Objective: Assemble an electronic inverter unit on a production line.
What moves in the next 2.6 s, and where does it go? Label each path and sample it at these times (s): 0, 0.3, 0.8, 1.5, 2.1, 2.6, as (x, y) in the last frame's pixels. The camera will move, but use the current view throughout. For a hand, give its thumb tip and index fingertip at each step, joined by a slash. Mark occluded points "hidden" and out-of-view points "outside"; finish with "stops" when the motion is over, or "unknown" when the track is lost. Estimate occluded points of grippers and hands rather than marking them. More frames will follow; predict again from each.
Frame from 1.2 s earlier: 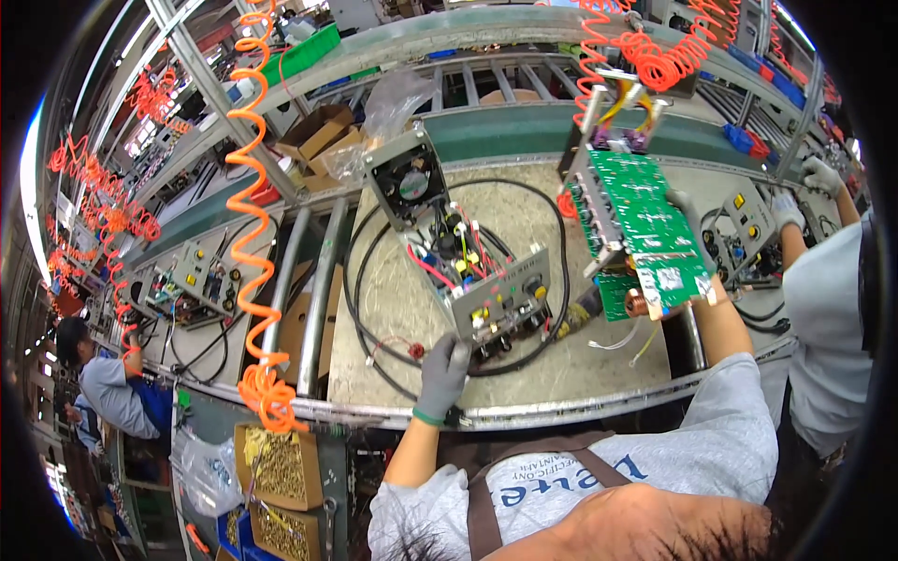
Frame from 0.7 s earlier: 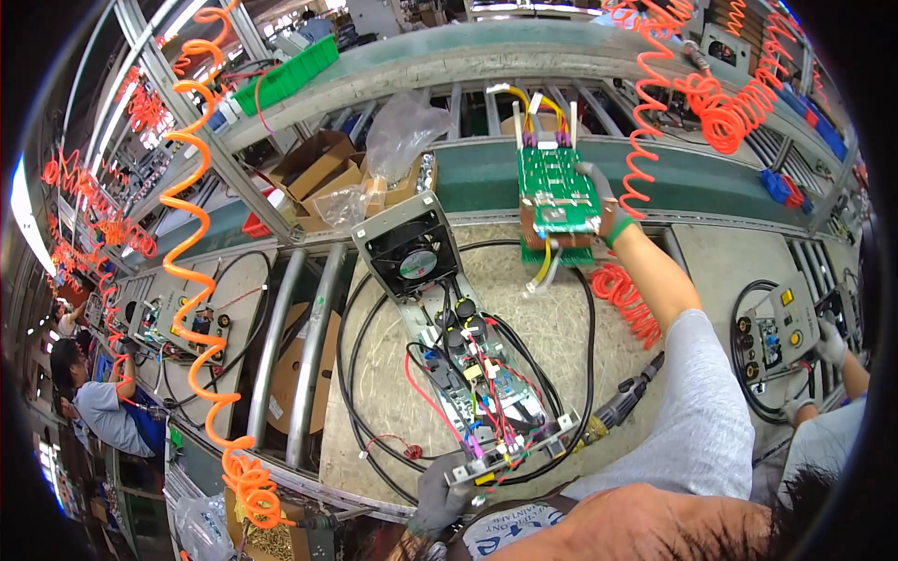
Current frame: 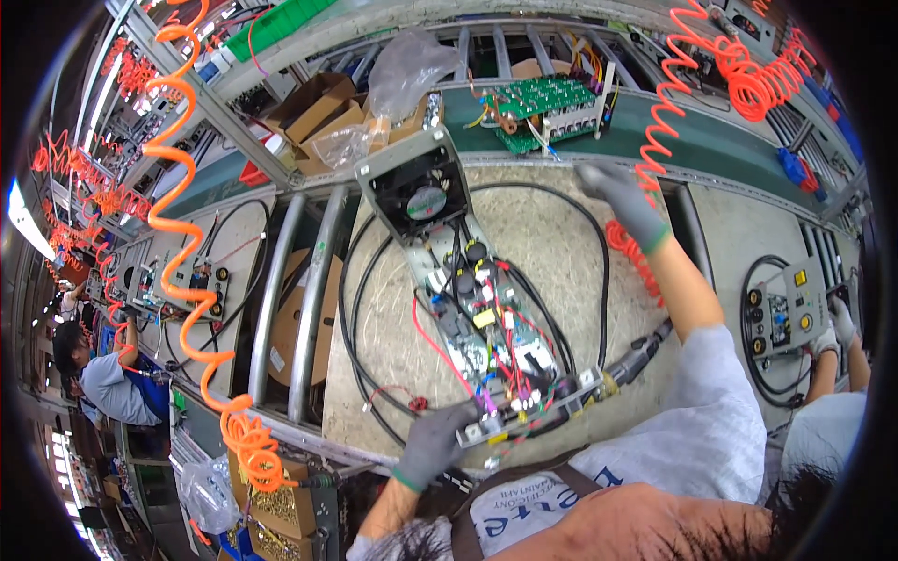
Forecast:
open metal inverter chassis with fan and power cord: (474, 311) (472, 301) (507, 280) (555, 232) (513, 279) (477, 305)
yellow and black pneumatic screwdriver: (620, 372) (620, 372) (636, 429) (605, 474) stops
left hand: (475, 437)/(472, 412) (486, 425)/(479, 402) (551, 381)/(534, 361) (485, 274)/(470, 249) (452, 335)/(439, 312) (492, 397)/(486, 376)
right hand: (583, 176)/(580, 174) (604, 399)/(588, 362) (651, 431)/(641, 408) (623, 312)/(640, 286) (606, 326)/(622, 284) (595, 355)/(619, 316)

